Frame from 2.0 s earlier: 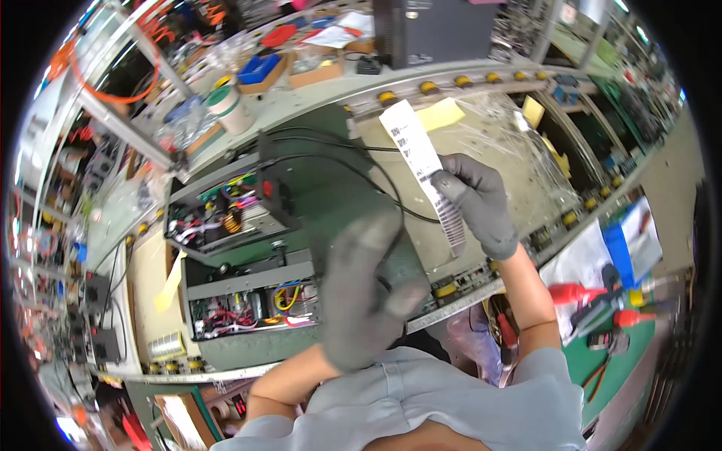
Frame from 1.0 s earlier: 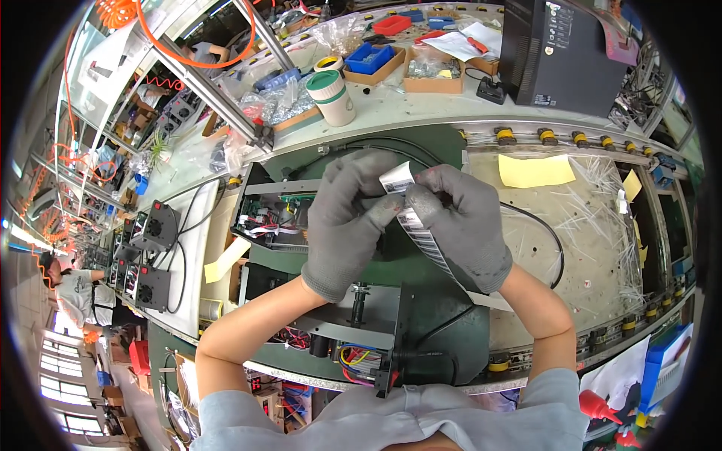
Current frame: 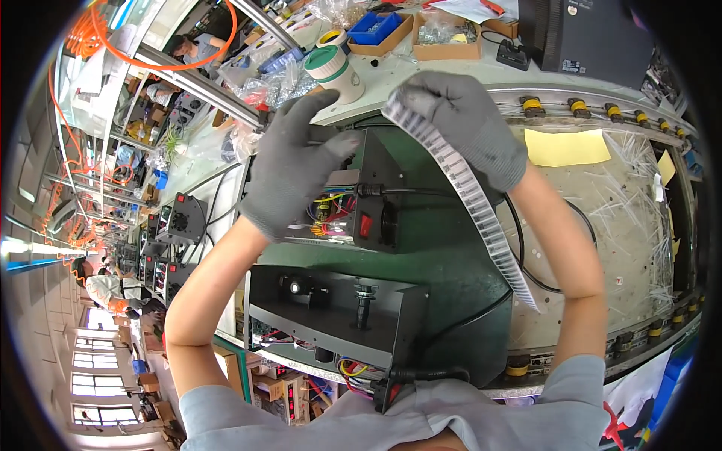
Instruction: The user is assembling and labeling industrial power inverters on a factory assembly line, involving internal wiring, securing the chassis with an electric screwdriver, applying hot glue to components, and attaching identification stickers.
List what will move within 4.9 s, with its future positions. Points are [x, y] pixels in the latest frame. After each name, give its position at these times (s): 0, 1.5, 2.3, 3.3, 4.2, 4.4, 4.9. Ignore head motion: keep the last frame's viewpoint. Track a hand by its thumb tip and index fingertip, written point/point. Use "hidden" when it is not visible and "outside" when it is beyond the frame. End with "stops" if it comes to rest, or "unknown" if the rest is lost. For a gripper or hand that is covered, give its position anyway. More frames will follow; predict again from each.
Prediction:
strip of barcode labels: [469, 189] [387, 166] [439, 163] [432, 355] [511, 320] [507, 318] [506, 317]
left hand: [355, 141]/[341, 112] [363, 201]/[358, 153] [396, 213]/[372, 152] [412, 328]/[413, 318] [396, 362]/[389, 292] stops
right hand: [407, 97]/[403, 92] [364, 152]/[366, 147] [423, 132]/[437, 149] [418, 317]/[415, 301] [412, 308]/[411, 310] [407, 310]/[405, 308] [402, 309]/[402, 306]

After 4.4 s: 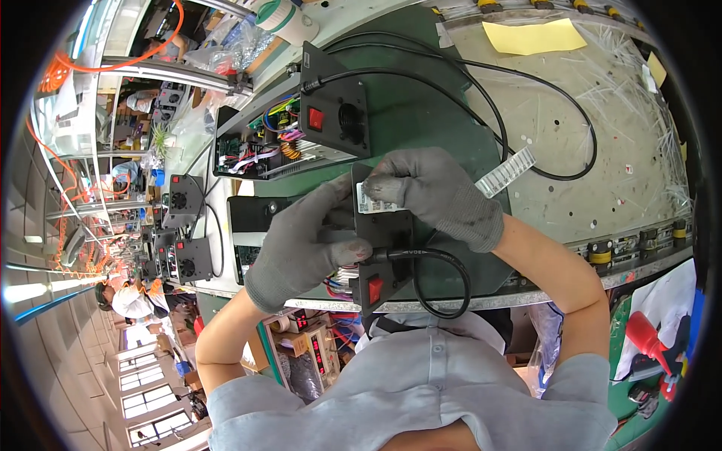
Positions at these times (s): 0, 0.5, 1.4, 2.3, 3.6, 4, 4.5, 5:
strip of barcode labels: [492, 183] [491, 184] [507, 206] [517, 200] [562, 314] [562, 314] [562, 314] hidden
open gray inverter chassis: [325, 246] [324, 246] [416, 228] stops
dark green work tray: [372, 163] [372, 163] [372, 163] [370, 179] [377, 173] [384, 155] [411, 153] [422, 164]
red glue squeeze bottle: [645, 336] [645, 336] [645, 336] [645, 336] [645, 336] [645, 336] [645, 336] [667, 347]
left hand: [369, 253]/[352, 180] [370, 252]/[349, 178] [251, 212]/[243, 181] [255, 217]/[259, 203] [292, 221]/[283, 205] [299, 217]/[292, 205] [313, 210]/[314, 203] [334, 198]/[351, 188]
right hand: [373, 190]/[376, 194] [366, 189]/[373, 193] [553, 132]/[553, 137] [549, 170]/[552, 163] [506, 208]/[489, 195] [634, 390]/[645, 372] [643, 404]/[645, 404] [663, 322]/[675, 317]

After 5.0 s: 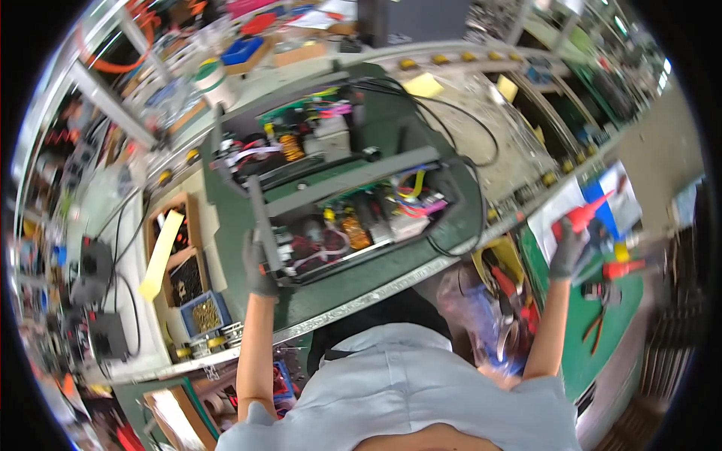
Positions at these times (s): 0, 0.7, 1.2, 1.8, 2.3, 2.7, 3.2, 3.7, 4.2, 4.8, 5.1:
open gray inverter chassis: [296, 135] [296, 135] [296, 135] [296, 135] [296, 135] [278, 141] [281, 141] [278, 134] [276, 122] stops
dark green work tray: [333, 186] [313, 183] stops
red glue squeeze bottle: [578, 220] [353, 18] [317, 25] [297, 59] [284, 62] [215, 110] [227, 128] [217, 111] [250, 110] [243, 111] [252, 117]
left hand: [257, 237]/[269, 228] [244, 197]/[233, 191] [344, 136]/[342, 106] [355, 156]/[352, 113] [310, 151]/[309, 125] [254, 202]/[226, 180] [255, 194]/[233, 176] [240, 168]/[225, 153] [227, 145]/[225, 144] [226, 146]/[222, 145] [229, 151]/[224, 147]
right hand: [563, 218]/[571, 210] [393, 6]/outside [373, 5]/outside [321, 56]/[320, 32] [308, 54]/[305, 35] [243, 96]/[229, 73] [239, 133]/[227, 116] [226, 112]/[211, 96] [283, 108]/[266, 88] [272, 111]/[255, 93] [282, 120]/[263, 104]

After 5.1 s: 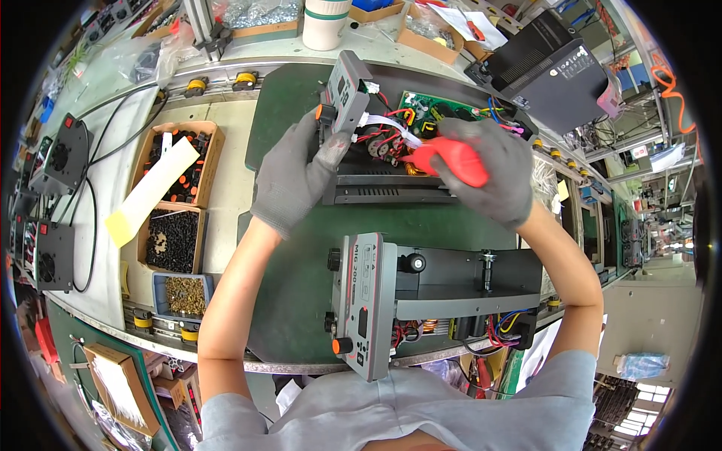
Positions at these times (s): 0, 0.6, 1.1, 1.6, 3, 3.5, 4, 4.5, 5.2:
open gray inverter chassis: [412, 138] [409, 137] [404, 140] [403, 138] [413, 153] [416, 150] [411, 134] [409, 147] [437, 206]
red glue squeeze bottle: [449, 159] [477, 151] [421, 130] [464, 118] [497, 88] [541, 125] [427, 135] [468, 139] [589, 353]
left hand: [345, 139]/[326, 115] [347, 137]/[328, 111] [346, 127]/[332, 111] [345, 119]/[328, 114] [352, 162]/[326, 118] [345, 148]/[329, 114] [331, 123]/[322, 117] [336, 139]/[324, 124] [487, 357]/[510, 339]
right hand: [443, 162]/[449, 133] [472, 141]/[501, 108] [410, 142]/[425, 93] [459, 116]/[496, 75] [490, 74]/[524, 46] [556, 119]/[578, 84] [420, 151]/[437, 116] [455, 145]/[481, 104] [614, 367]/[628, 338]

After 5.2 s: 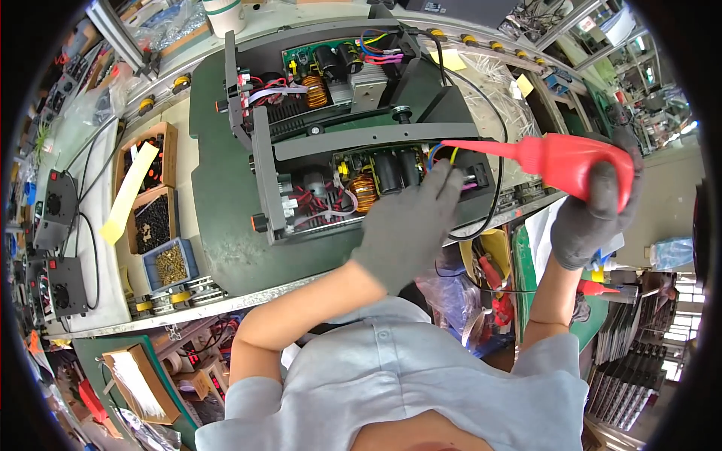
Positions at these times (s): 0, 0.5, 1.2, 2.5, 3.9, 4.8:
open gray inverter chassis: [367, 180] [367, 180] [367, 180] [358, 161] [333, 162] [341, 154]
red glue squeeze bottle: [570, 163] [509, 143] [356, 166] [477, 205] [410, 183] [362, 191]
left hand: [449, 218]/[461, 183] [452, 207]/[458, 173] [321, 265]/[313, 247] [293, 217]/[256, 184] [246, 220]/[228, 191] [242, 210]/[231, 186]
right hand: [611, 161]/[613, 133] [513, 136]/[534, 104] [342, 165]/[332, 115] [502, 210]/[580, 135] [404, 193]/[460, 107] [357, 195]/[394, 140]

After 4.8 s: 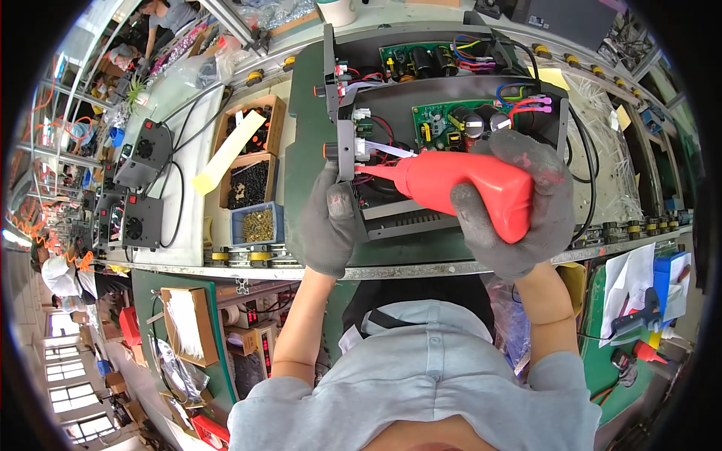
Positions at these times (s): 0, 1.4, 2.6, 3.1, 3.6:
open gray inverter chassis: [446, 152] [447, 163] [450, 187] [462, 189] [478, 191]
red glue squeeze bottle: [463, 186] [489, 211] [481, 176] [629, 194] [627, 181]
left hand: [343, 186]/[334, 163] [354, 206]/[341, 178] [361, 233]/[357, 197] [378, 243]/[359, 188] [359, 239]/[351, 215]
right hand: [457, 191]/[498, 142] [474, 220]/[539, 178] [493, 178]/[544, 110] [665, 207]/[653, 170] [642, 189]/[614, 162]

